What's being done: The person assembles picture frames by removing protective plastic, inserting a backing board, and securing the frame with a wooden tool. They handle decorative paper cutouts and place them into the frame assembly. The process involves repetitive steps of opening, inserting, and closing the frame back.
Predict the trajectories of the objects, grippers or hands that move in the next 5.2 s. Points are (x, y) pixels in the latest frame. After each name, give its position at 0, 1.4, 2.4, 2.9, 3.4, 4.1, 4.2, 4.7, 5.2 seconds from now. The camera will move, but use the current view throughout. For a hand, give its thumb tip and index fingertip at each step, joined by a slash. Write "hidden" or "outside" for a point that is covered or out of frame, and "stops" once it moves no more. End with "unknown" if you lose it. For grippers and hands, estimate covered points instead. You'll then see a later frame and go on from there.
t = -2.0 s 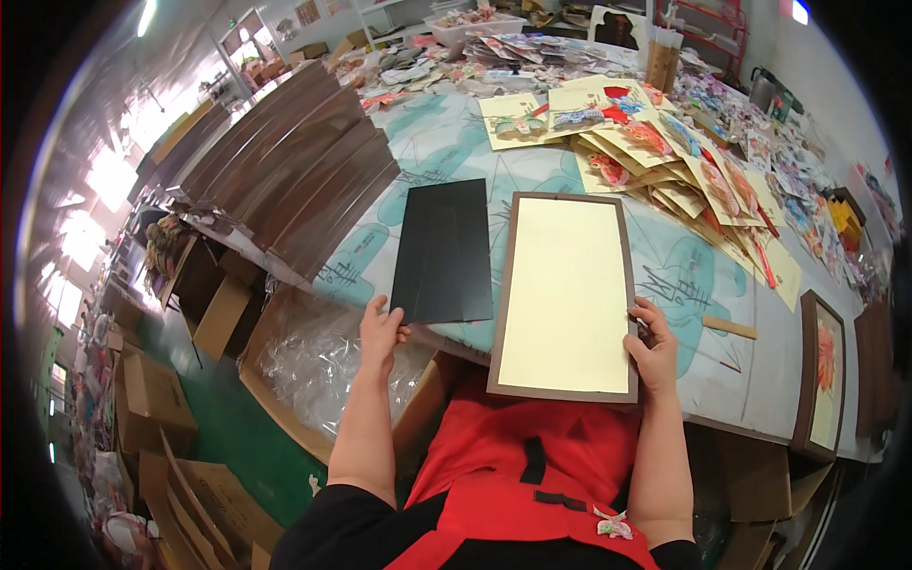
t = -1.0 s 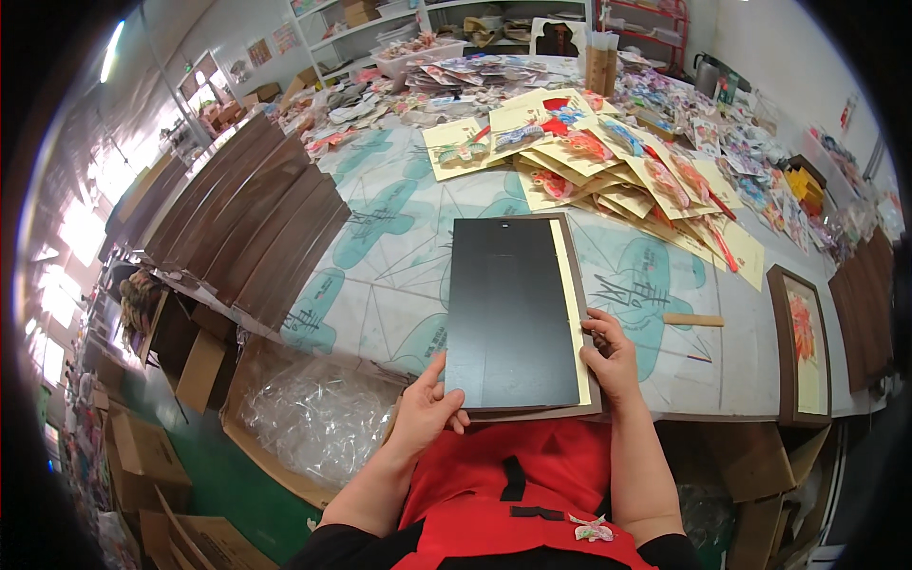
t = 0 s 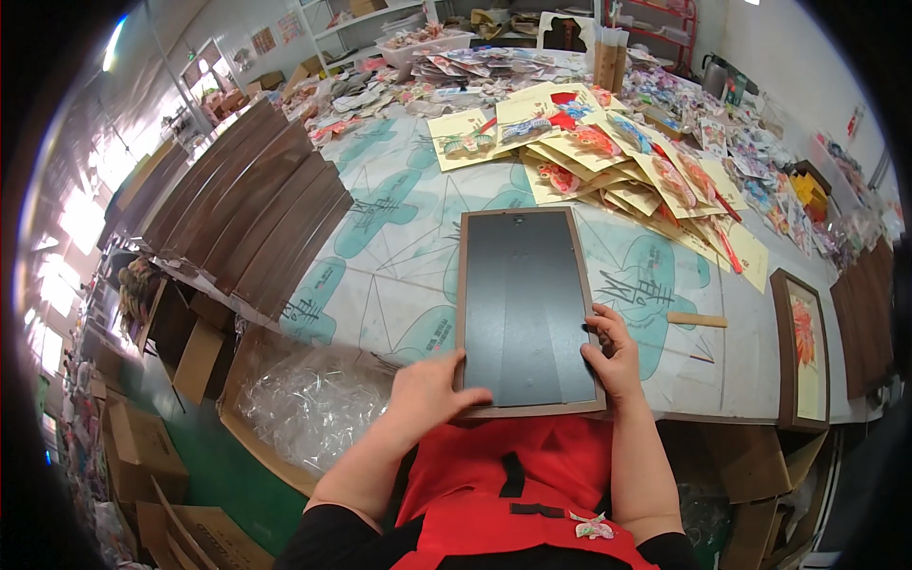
black backing board: (526, 309) (535, 307) (453, 270) stops
flat wooden tool: (697, 319) (697, 319) (516, 215) (506, 219) (492, 227) (475, 243) (472, 236) (471, 240) (467, 303)
left hand: (486, 395)/(458, 343) (523, 327)/(512, 286) (545, 352)/(531, 304) (549, 355)/(535, 307) (543, 346)/(531, 300) (404, 280)/(401, 279) (440, 288)/(428, 273) (504, 323)/(506, 301) (488, 379)/(458, 326)
right hand: (584, 349)/(587, 320) (641, 349)/(644, 323) (532, 225)/(525, 215) (529, 235)/(519, 222) (517, 244)/(507, 228) (507, 264)/(492, 246) (502, 252)/(490, 238) (497, 253)/(484, 242) (505, 317)/(486, 301)

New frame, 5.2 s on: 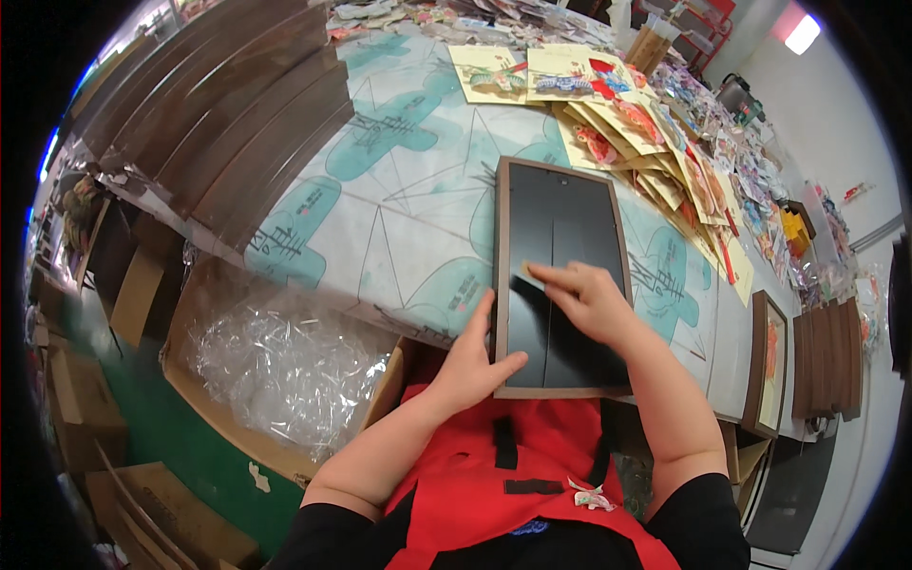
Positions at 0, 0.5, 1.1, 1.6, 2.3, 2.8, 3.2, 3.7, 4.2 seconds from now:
black backing board: (561, 259) (561, 259) (585, 282) (577, 280) (572, 284) (559, 280) (570, 275) stops
flat wooden tool: (529, 268) (516, 320) (634, 248) (619, 236) (637, 309) (616, 305) (629, 364) (615, 382) (614, 374)
left hand: (516, 350)/(486, 285) (516, 360)/(489, 298) (527, 330)/(495, 268) (527, 338)/(495, 274) (527, 332)/(495, 271) (526, 332)/(495, 271) (560, 364)/(581, 322) (583, 385)/(600, 353) (579, 381)/(598, 347)
right hand: (549, 287)/(532, 265) (549, 341)/(521, 321) (635, 249)/(628, 237) (622, 247)/(617, 234) (640, 317)/(631, 301) (614, 331)/(617, 300) (635, 364)/(634, 363) (615, 385)/(624, 386) (619, 370)/(625, 373)

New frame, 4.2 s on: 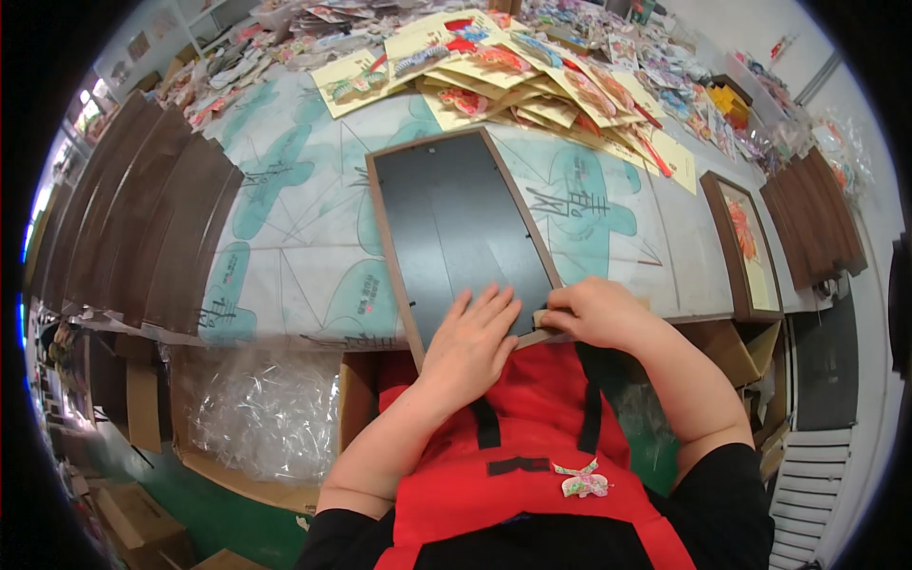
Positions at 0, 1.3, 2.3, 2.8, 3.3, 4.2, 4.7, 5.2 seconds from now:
brown picture frame with goldfish artwork: (459, 239) (463, 245) (466, 246) (464, 245) (576, 187) (528, 216) (652, 201) (581, 147)
flat wooden tool: (542, 318) (607, 245) stops
left hand: (506, 337)/(511, 297) (413, 302)/(392, 260) (417, 313)/(392, 273) (426, 359)/(413, 333) (472, 356)/(463, 298) (514, 163)/(469, 85) (573, 382)/(614, 345) (553, 317)/(509, 246)
right hand: (548, 311)/(561, 311) (542, 325)/(539, 250) (532, 244)/(524, 217) (514, 362)/(511, 304) (603, 291)/(615, 250) (606, 357)/(583, 294) (679, 342)/(662, 290) (662, 330)/(632, 267)

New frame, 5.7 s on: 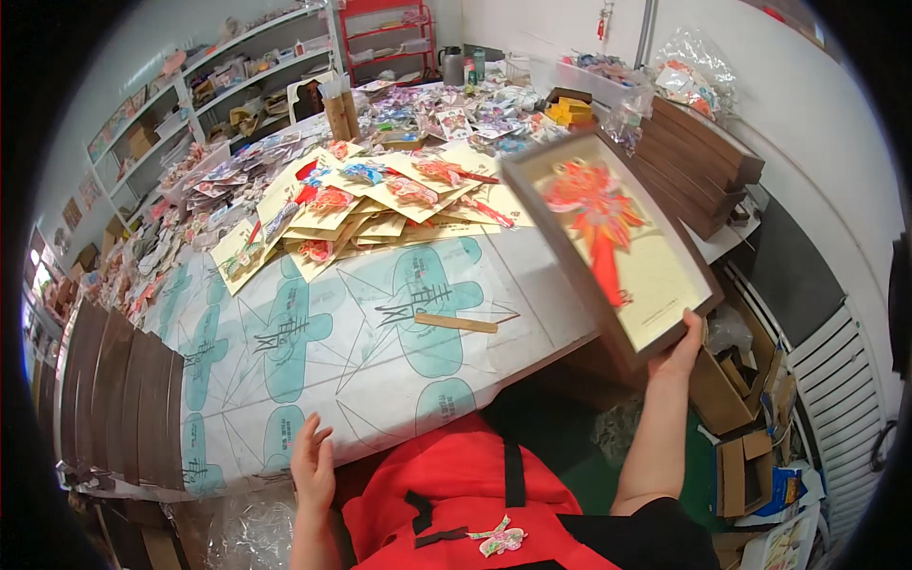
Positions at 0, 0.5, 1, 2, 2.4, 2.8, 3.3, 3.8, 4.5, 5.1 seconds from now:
brown picture frame with goldfish artwork: (610, 245) (626, 234) (631, 232) (617, 227) stops
empty brown picture frame with black back: hidden hidden hidden (62, 396) (64, 392) (67, 422) (206, 360) (356, 396) (370, 378) (369, 377)
long thin metal blade: (522, 292) (522, 292) (522, 292) hidden hidden hidden hidden hidden (521, 264) (503, 308)
clear plastic wrap: hidden hidden hidden (59, 392) (61, 387) (64, 419) (206, 360) (356, 396) (370, 377) (368, 377)
left hand: (326, 446)/(316, 418) (322, 472)/(315, 453) (332, 472)/(329, 454) unknown
right hand: (685, 307)/(669, 294) (682, 260)/(673, 260) (683, 262)/(681, 264) unknown

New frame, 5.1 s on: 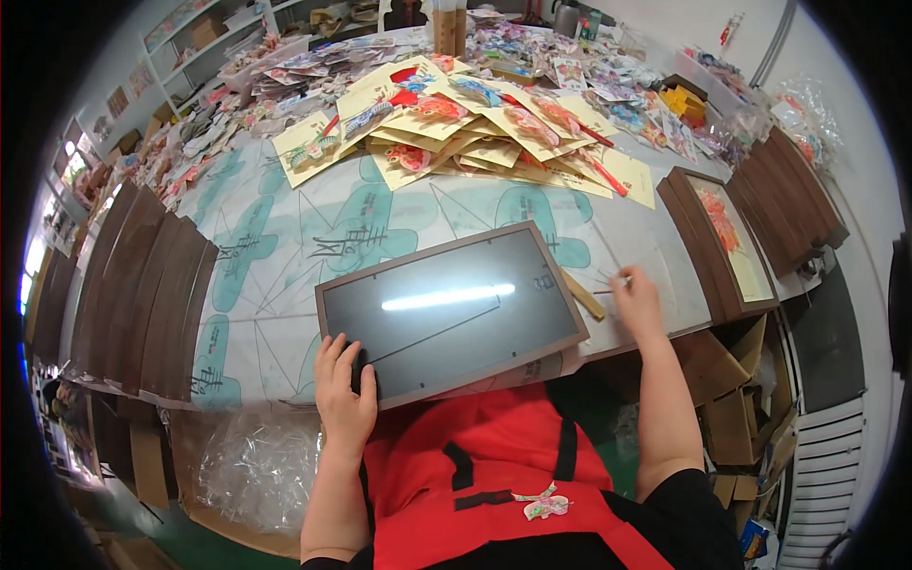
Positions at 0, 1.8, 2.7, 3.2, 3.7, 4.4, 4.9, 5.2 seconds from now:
long thin metal blade: (607, 278) (565, 309) (671, 286) (643, 250) (642, 269) (642, 269) (642, 269) hidden
clear plastic wrap: (450, 313) (458, 312) (458, 312) (458, 312) (473, 337) (491, 331) (396, 302) (292, 347)
left hand: (365, 370)/(356, 346) (387, 356)/(372, 334) (383, 359)/(372, 335) (458, 367)/(435, 320) (449, 354)/(435, 320) (486, 336)/(487, 316) (322, 274)/(340, 264) (209, 397)/(212, 390)
right hand: (612, 282)/(620, 280) (453, 363)/(453, 371) (560, 326)/(558, 332) (656, 289)/(658, 291) (513, 374)/(507, 340) (560, 306)/(569, 289) (573, 299)/(564, 273) (577, 300)/(567, 273)

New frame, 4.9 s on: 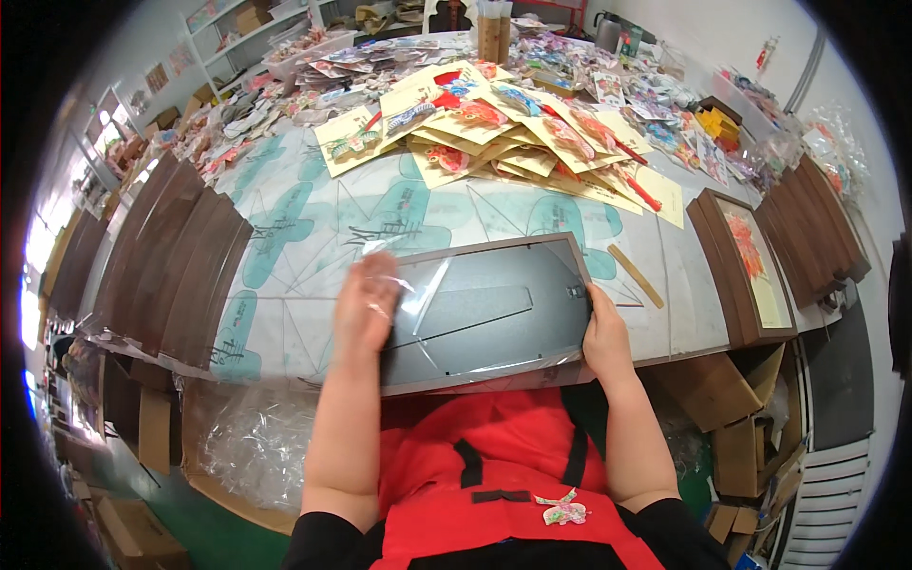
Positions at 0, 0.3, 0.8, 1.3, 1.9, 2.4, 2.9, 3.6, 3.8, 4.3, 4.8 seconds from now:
empty brown picture frame with black back: (482, 312) (474, 317) (472, 327) (472, 330) (475, 331) (469, 295) (652, 198) (686, 210) (641, 180) (468, 291) (467, 304)
clear plastic wrap: (425, 296) (317, 331) (361, 380) (369, 399) (344, 393) (408, 412) (575, 257) (339, 374) (263, 380) (256, 394) (256, 419)
left hand: (356, 261)/(375, 253) (228, 368)/(232, 361) (435, 407)/(418, 371) (381, 432)/(374, 407) (378, 429)/(382, 420) (391, 379)/(395, 356) (568, 298)/(569, 290) (277, 399)/(278, 395) (256, 434)/(243, 429) (275, 413)/(268, 396) (362, 370)/(358, 348)
right hand: (597, 310)/(591, 284) (600, 311)/(593, 284) (597, 312)/(589, 286) (597, 315)/(590, 288) (601, 323)/(596, 298) (515, 393)/(526, 321) (641, 281)/(663, 254) (763, 255)/(762, 244) (669, 262)/(712, 235) (484, 353)/(465, 332) (454, 368)/(436, 351)

